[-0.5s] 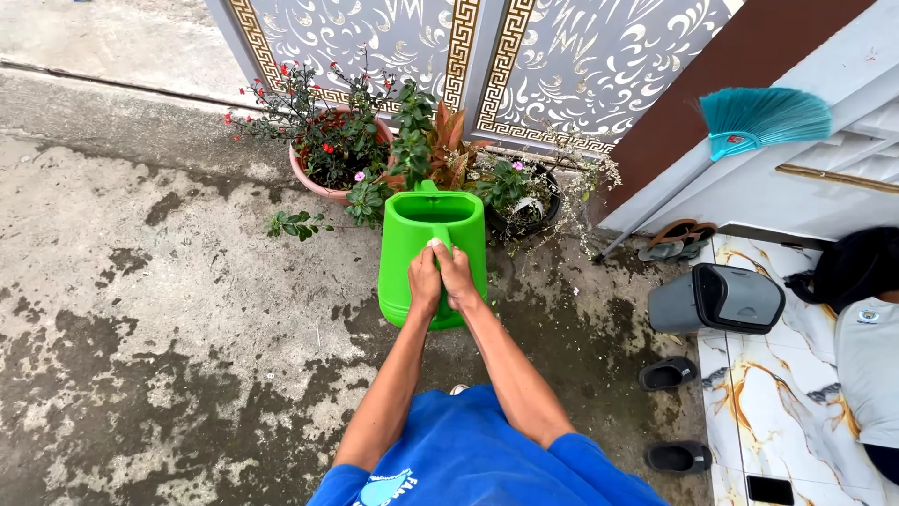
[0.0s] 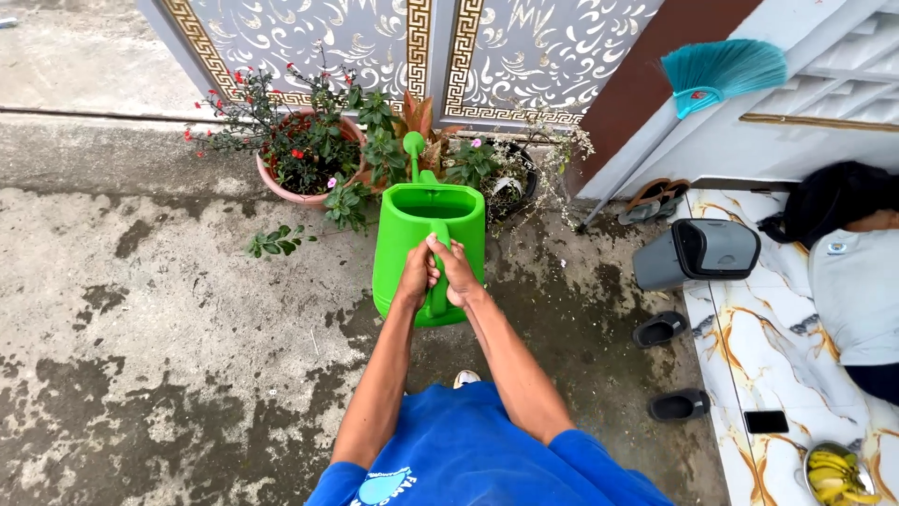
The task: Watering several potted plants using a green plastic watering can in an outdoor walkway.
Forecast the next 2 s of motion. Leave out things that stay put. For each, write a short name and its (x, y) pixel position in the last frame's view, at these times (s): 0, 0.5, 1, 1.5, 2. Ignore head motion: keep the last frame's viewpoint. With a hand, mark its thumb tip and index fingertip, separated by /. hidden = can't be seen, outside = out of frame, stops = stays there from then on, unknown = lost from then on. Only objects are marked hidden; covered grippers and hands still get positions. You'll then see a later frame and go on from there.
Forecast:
green plastic watering can: (428, 252) (506, 252) (582, 261) (588, 237) (588, 223)
left hand: (427, 234)/(431, 258) (517, 245)/(537, 261) (594, 250)/(598, 263) (610, 229)/(608, 240) (607, 216)/(603, 229)
right hand: (429, 237)/(431, 251) (514, 247)/(507, 268) (596, 242)/(589, 262) (589, 228)/(585, 241) (587, 216)/(582, 227)

